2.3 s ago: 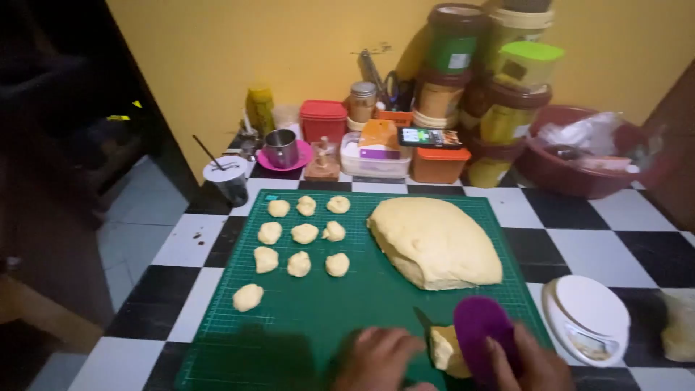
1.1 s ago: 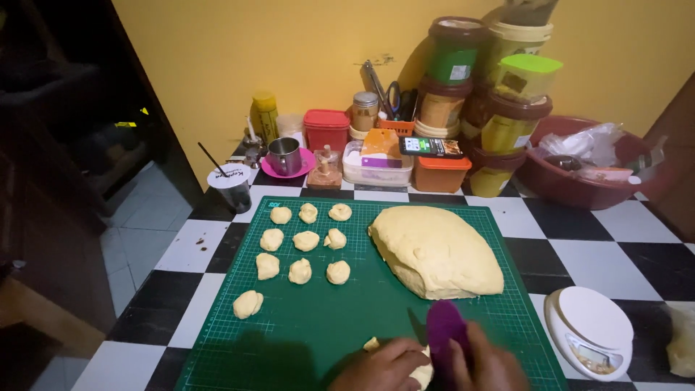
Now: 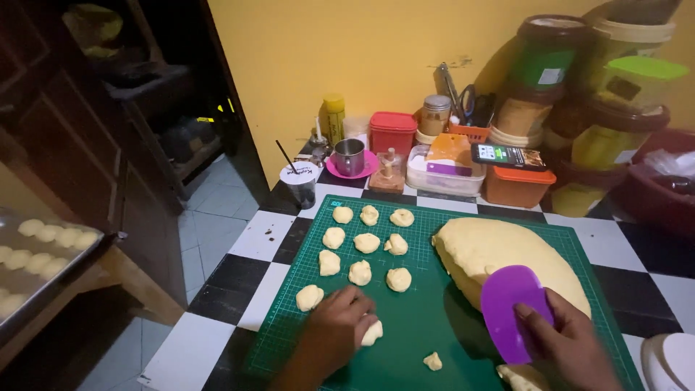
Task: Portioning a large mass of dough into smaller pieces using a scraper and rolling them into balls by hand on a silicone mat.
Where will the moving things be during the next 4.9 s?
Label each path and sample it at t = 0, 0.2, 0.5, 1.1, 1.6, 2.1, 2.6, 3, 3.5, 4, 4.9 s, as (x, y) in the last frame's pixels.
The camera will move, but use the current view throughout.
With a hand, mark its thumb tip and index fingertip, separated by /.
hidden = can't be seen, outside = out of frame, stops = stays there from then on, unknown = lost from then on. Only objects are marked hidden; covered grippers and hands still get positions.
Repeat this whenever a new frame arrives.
purple plastic dough scraper: (516, 313) (515, 314) (513, 315) (510, 316) (509, 318) (507, 318) (510, 319) (508, 318) (511, 319) (512, 318) (637, 368)
creased dough ball: (370, 331) (368, 328) (374, 348) (364, 320) (362, 320) (371, 329) (372, 329) (374, 328) (389, 324) (348, 313) (343, 309)
tiny dough scrap: (433, 362) (433, 362) (433, 362) (433, 362) (433, 362) (433, 362) (375, 312) hidden hidden hidden hidden
round dough ball: (522, 378) (522, 378) (522, 378) (522, 378) (522, 378) (522, 378) (522, 378) (522, 378) (522, 378) (522, 378) outside
left hand: (373, 318)/(373, 310) (364, 309)/(369, 292) (390, 369)/(385, 342) (350, 314)/(363, 314) (374, 338)/(367, 297) (393, 360)/(370, 290) (379, 312)/(382, 313) (375, 328)/(378, 320) (400, 332)/(393, 326) (369, 323)/(353, 299) outside
right hand: (520, 301)/(515, 290) (518, 305)/(514, 296) (518, 304)/(521, 289) (514, 304)/(512, 295) (513, 305)/(511, 303) (510, 310)/(507, 305) (512, 309)/(512, 317) (510, 308)/(509, 306) (512, 309)/(510, 305) (513, 313)/(518, 325) (653, 363)/(659, 345)

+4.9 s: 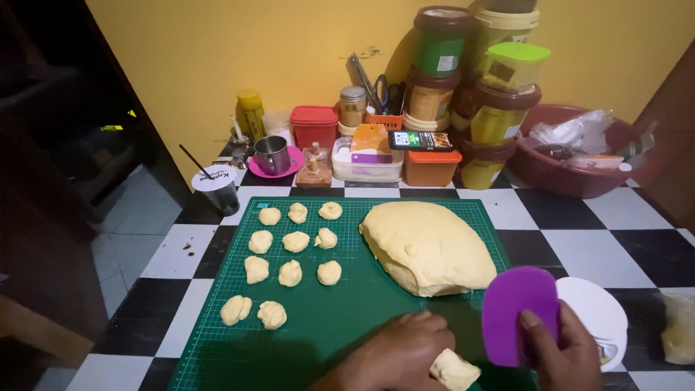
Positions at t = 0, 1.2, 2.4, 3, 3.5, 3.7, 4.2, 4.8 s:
purple plastic dough scraper: (520, 316) (410, 321) (450, 280) (453, 277) (449, 282) (447, 282) (449, 281) (495, 272)
lumpy dough ball: (445, 366) (400, 355) (316, 314) stops
round dough ball: (464, 375) hidden (412, 346) (408, 356) (396, 366) (374, 351) (333, 355) (221, 357)
left hand: outside/(448, 356) (412, 378)/(398, 340) (375, 346)/(371, 341) (413, 379)/(411, 343) (407, 382)/(404, 350) (382, 356)/(394, 339) (346, 356)/(343, 339) (238, 363)/(224, 330)
right hand: (529, 309)/(535, 293) (406, 319)/(412, 328) (451, 273)/(456, 266) (455, 275)/(460, 272) (452, 274)/(461, 262) (449, 278)/(455, 267) (450, 277)/(455, 272) (499, 271)/(509, 259)

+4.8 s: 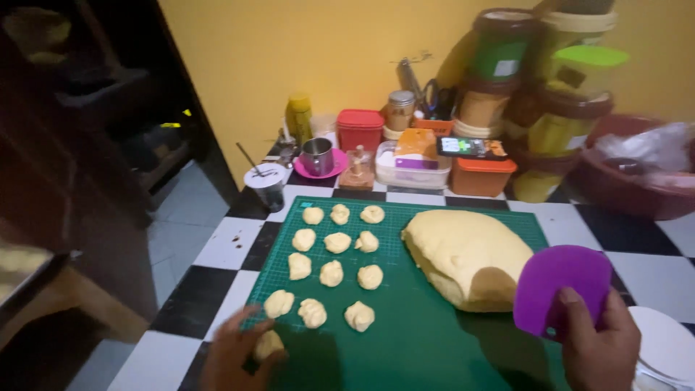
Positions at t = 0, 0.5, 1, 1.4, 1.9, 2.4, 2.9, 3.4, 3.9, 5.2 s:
purple plastic dough scraper: (561, 292) (529, 288) (480, 278) (510, 289) (465, 283) (487, 273) (436, 266) (427, 269) (436, 263) (546, 273)
smooth oval dough ball: hidden hidden hidden hidden hidden (445, 294) (434, 298) (427, 301) (415, 297) (467, 359)
wedge-shaped dough piece: hidden hidden hidden hidden hidden (459, 327) (454, 325) (443, 331) (434, 328) (500, 355)
left hand: (284, 354)/(272, 321) (483, 350)/(482, 300) (481, 338)/(485, 287) (480, 323)/(481, 272) (462, 327)/(463, 315) (460, 320)/(435, 302) (447, 320)/(433, 296) (438, 310)/(419, 285) (435, 303)/(397, 274) (468, 389)/(473, 369)
right hand: (566, 292)/(578, 279) (540, 300)/(540, 283) (481, 293)/(486, 283) (520, 282)/(510, 260) (468, 309)/(477, 292) (493, 272)/(500, 273) (434, 276)/(441, 269) (436, 281)/(441, 274) (438, 252)/(439, 256) (560, 262)/(546, 250)

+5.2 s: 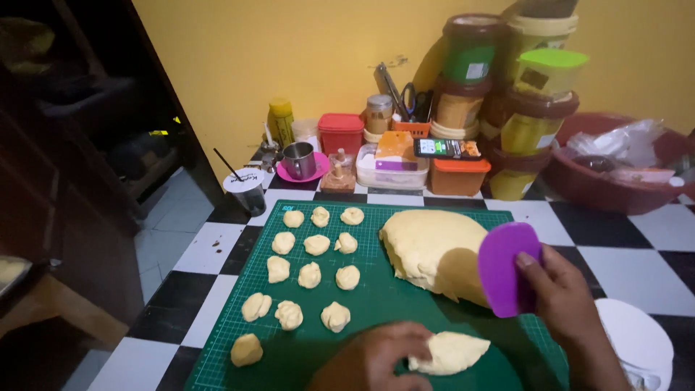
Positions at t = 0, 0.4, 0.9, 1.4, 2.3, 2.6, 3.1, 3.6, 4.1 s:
purple plastic dough scraper: (509, 269) (462, 341) (426, 328) (466, 294) (444, 301) (442, 301) (449, 299) stops
smooth oval dough ball: (427, 355) (420, 355) (414, 365) (354, 354) (294, 367) (297, 368) (299, 363) (293, 362) (302, 359)
wedge-shaped dough piece: (460, 351) (454, 352) (448, 353) stops
left hand: (426, 385)/(433, 365) outside/(429, 334) (434, 390)/(420, 337) (357, 358)/(363, 344) (298, 358)/(302, 370) (297, 356)/(301, 349) (298, 345)/(303, 342) (281, 373)/(286, 358) (285, 365)/(301, 336)
right hand: (521, 258)/(510, 247) (468, 336)/(480, 348) (427, 331)/(429, 323) (471, 278)/(473, 296) (445, 285)/(445, 290) (444, 286)/(448, 303) (453, 286)/(460, 302) (454, 286)/(460, 305) (460, 293)/(479, 310)

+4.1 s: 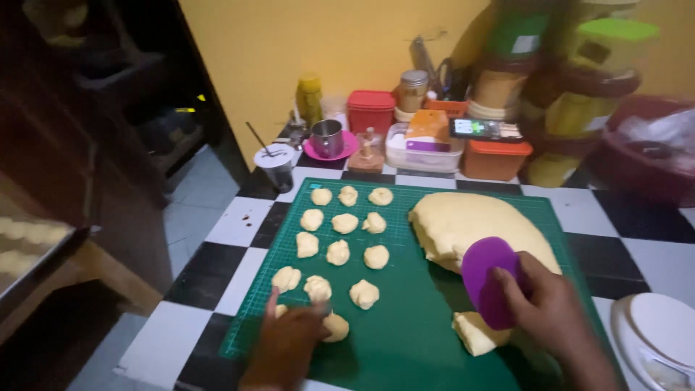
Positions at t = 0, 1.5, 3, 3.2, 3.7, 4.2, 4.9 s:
purple plastic dough scraper: (492, 282) (489, 293) (475, 292) (479, 292) (477, 294) (512, 289) (503, 312)
smooth oval dough ball: (335, 327) (335, 327) (336, 327) (343, 328) (315, 335) stops
left hand: (316, 334)/(332, 307) (453, 317)/(445, 313) (357, 331)/(331, 294) (366, 353)/(361, 332) (326, 353)/(311, 320) (288, 325)/(266, 282) (488, 361)/(479, 315)
right hand: (499, 275)/(519, 293) (494, 276)/(482, 269) (480, 277)/(479, 275) (487, 276)/(482, 268) (484, 272)/(484, 262) (523, 285)/(525, 283) (510, 315)/(513, 305)

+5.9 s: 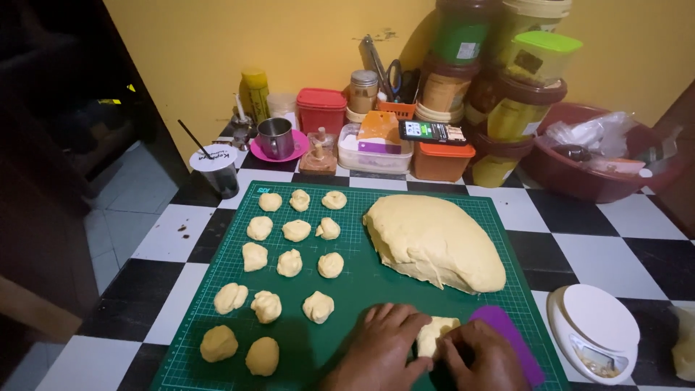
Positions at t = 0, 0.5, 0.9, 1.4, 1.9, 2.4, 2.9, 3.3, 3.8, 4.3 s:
left hand: (431, 362)/(433, 321) (435, 365)/(435, 320) (434, 363)/(434, 320) (435, 365)/(435, 319) (434, 365)/(435, 319) (434, 364)/(434, 318) (436, 366)/(435, 317) (435, 366)/(435, 318) (440, 360)/(437, 319) (435, 324)/(438, 318)
right hand: (443, 342)/(446, 346) (469, 327)/(462, 332) (442, 338)/(444, 340) (458, 330)/(461, 341) (441, 331)/(443, 338) (457, 322)/(463, 342) (443, 330)/(445, 340) (448, 328)/(453, 342) (451, 320)/(454, 333) (445, 318)/(448, 332)

